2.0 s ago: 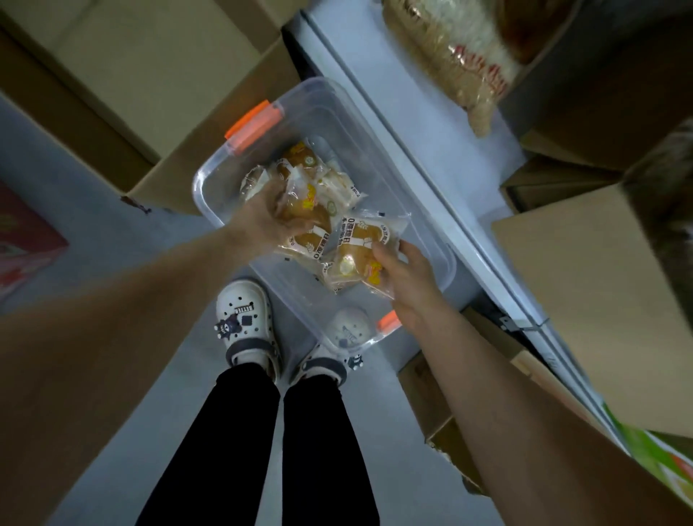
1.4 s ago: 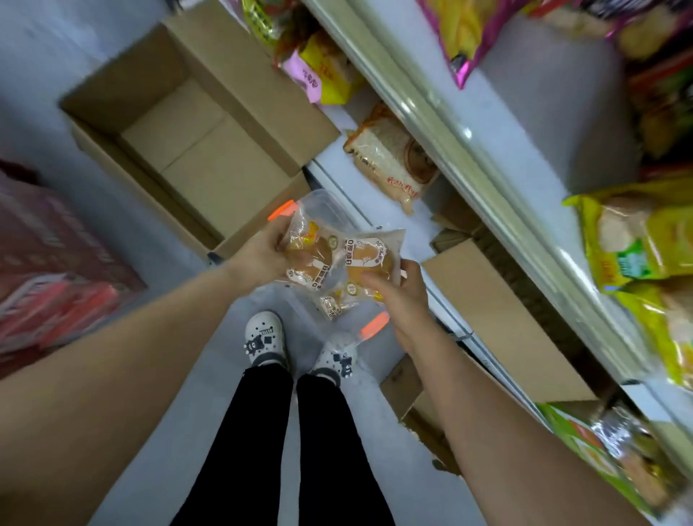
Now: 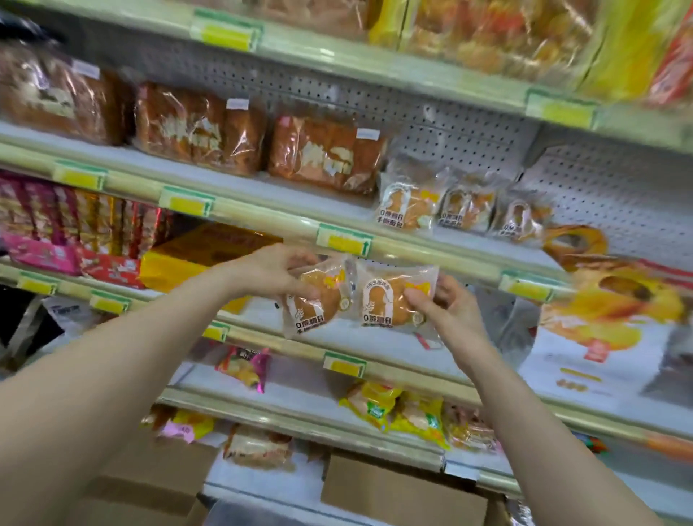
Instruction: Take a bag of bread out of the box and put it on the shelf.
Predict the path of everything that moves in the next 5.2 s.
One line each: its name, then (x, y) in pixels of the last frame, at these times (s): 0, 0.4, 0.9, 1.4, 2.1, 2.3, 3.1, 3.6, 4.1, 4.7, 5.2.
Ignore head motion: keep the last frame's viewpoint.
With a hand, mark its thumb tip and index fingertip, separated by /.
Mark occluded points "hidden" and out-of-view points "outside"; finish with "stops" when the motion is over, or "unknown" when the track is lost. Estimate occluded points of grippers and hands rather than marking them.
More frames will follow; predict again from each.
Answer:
small clear bag of bread: (319, 294) (391, 231) (417, 216) (420, 216) (495, 214) (484, 219) (467, 215) (467, 215) (467, 215) hidden hidden
small clear bag of bread: (396, 296) (491, 227) (485, 218) (475, 210) hidden hidden hidden hidden hidden hidden hidden
left hand: (320, 296)/(322, 271) (395, 229)/(391, 207) (413, 219)/(411, 201) (419, 218)/(414, 199) (439, 212)/(450, 183) (416, 229)/(435, 185) (416, 224)/(436, 180) (404, 227)/(415, 189) (294, 313)/(301, 293) (224, 497)/(230, 470) outside
right hand: (406, 294)/(413, 280) (503, 222)/(509, 218) (497, 209)/(514, 205) (489, 201)/(523, 176) (507, 212)/(523, 206) (495, 216)/(520, 214) (459, 234)/(457, 203) (454, 226)/(461, 192) (337, 324)/(336, 295) (268, 507)/(262, 473) outside

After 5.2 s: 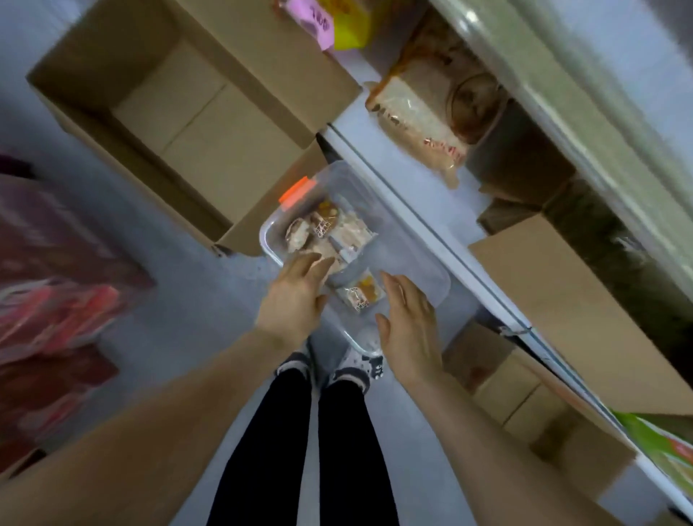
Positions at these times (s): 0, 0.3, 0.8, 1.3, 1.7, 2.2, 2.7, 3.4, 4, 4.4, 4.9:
small clear bag of bread: (324, 255) (324, 255) (324, 255) (333, 258) (350, 273) (341, 252) (346, 233) hidden hidden hidden hidden
small clear bag of bread: (362, 291) (362, 291) (362, 291) (357, 292) (372, 290) (383, 274) (433, 263) hidden hidden hidden hidden
left hand: (320, 304)/(329, 264) (336, 286)/(332, 250) (337, 278)/(328, 247) (336, 278)/(331, 249) (345, 287)/(343, 265) (353, 269)/(342, 245) (350, 224)/(335, 198) unknown
right hand: (380, 314)/(384, 275) (372, 299)/(374, 265) (364, 295)/(369, 267) (351, 297)/(371, 278) (366, 290)/(378, 280) (377, 276)/(397, 261) (426, 264)/(453, 241) unknown

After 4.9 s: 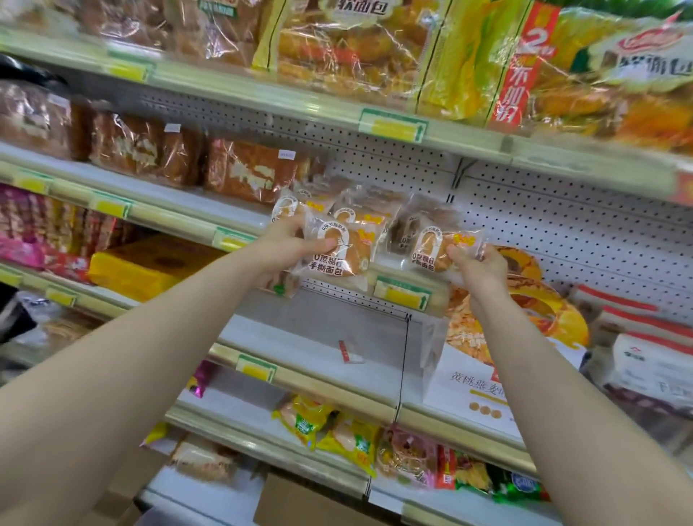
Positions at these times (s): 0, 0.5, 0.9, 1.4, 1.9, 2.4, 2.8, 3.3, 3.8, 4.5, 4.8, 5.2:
small clear bag of bread: (340, 248) (350, 249) (389, 247) (424, 244) stops
small clear bag of bread: (444, 248) (424, 236) (436, 224) hidden hidden hidden hidden hidden hidden hidden hidden hidden
left hand: (340, 241)/(327, 239) (353, 244)/(343, 236) (390, 235)/(371, 215) (388, 249)/(393, 211) (377, 244)/(367, 209) (388, 247)/(377, 212) (368, 250)/(360, 214) (244, 256)/(243, 229) (134, 356)/(135, 335) outside/(97, 505) outside outside
right hand: (445, 243)/(459, 246) (431, 238)/(449, 239) (425, 227)/(439, 212) (412, 255)/(434, 225) (395, 264)/(405, 241) (396, 259)/(408, 243) (378, 251)/(395, 231) (259, 270)/(270, 242) (145, 384)/(150, 350) outside/(139, 499) outside outside

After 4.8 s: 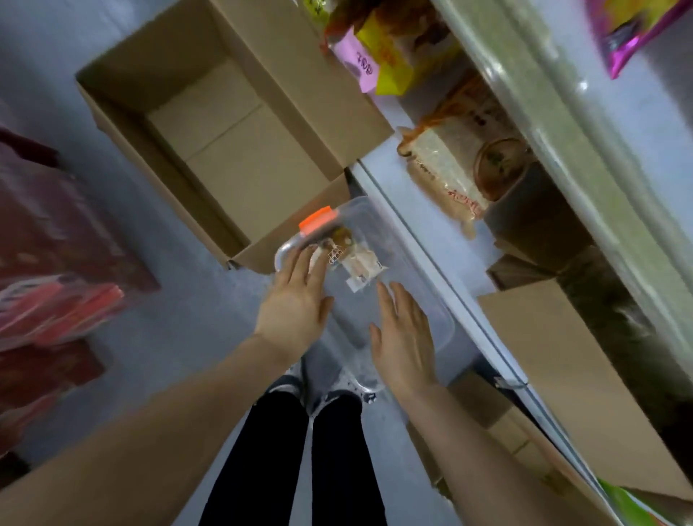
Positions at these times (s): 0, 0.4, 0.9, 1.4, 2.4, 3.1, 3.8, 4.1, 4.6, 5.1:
small clear bag of bread: (317, 257) (317, 257) (324, 267) (329, 275) (341, 296) (376, 268) hidden hidden hidden hidden
small clear bag of bread: (363, 265) (363, 265) (363, 265) (374, 290) (382, 303) (506, 316) hidden hidden hidden hidden
left hand: (325, 301)/(319, 255) (329, 279)/(319, 244) (336, 263)/(325, 233) (328, 279)/(319, 243) (345, 302)/(335, 276) (368, 289)/(365, 241) unknown
right hand: (372, 331)/(379, 284) (366, 291)/(367, 258) (354, 284)/(358, 254) (367, 320)/(374, 293) (374, 299)/(383, 298) (467, 357)/(505, 305) unknown

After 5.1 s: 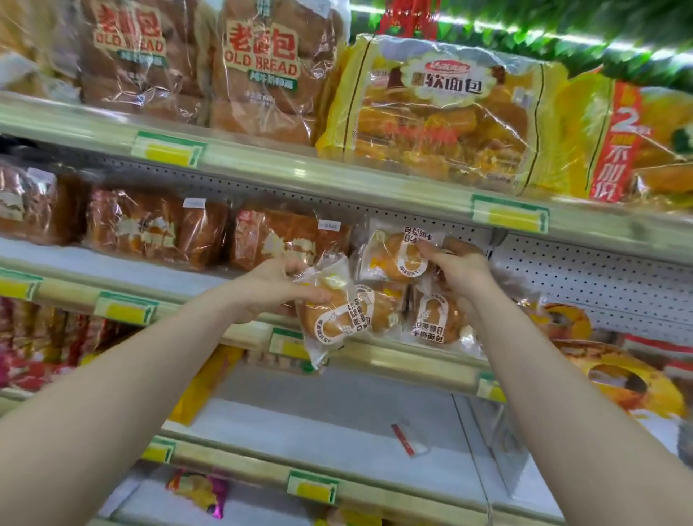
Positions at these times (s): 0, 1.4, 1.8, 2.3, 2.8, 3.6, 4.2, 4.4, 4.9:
small clear bag of bread: (330, 309) (348, 309) (351, 307) (347, 300) (341, 298) (366, 295) (432, 283) (465, 265) (448, 269)
small clear bag of bread: (398, 254) (399, 253) (405, 244) (414, 254) (387, 263) (397, 264) (379, 257) (387, 264) (386, 261)
left hand: (333, 303)/(317, 278) (351, 298)/(330, 278) (353, 299)/(333, 277) (343, 291)/(330, 273) (338, 289)/(330, 272) (361, 280)/(347, 260) (394, 267)/(388, 245) (389, 282)/(382, 246) (389, 279)/(394, 255)
right hand: (415, 239)/(432, 236) (389, 272)/(418, 250) (413, 257)/(416, 258) (421, 246)/(421, 247) (409, 272)/(414, 250) (414, 247)/(412, 240) (471, 275)/(478, 274) (501, 278)/(505, 273) (488, 279)/(485, 259)

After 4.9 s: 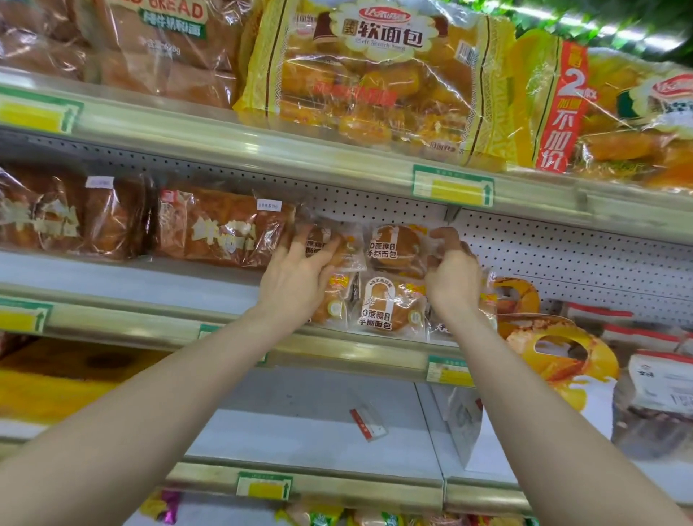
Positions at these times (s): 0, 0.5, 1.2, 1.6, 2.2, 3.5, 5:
left hand: (331, 263)/(337, 236) (320, 258)/(340, 235) (355, 273)/(349, 240) (355, 275)/(351, 240) (255, 333)/(258, 308) outside outside
right hand: (437, 257)/(434, 236) (413, 270)/(398, 250) (377, 275)/(396, 250) (377, 275)/(394, 247) (296, 340)/(301, 310) outside outside

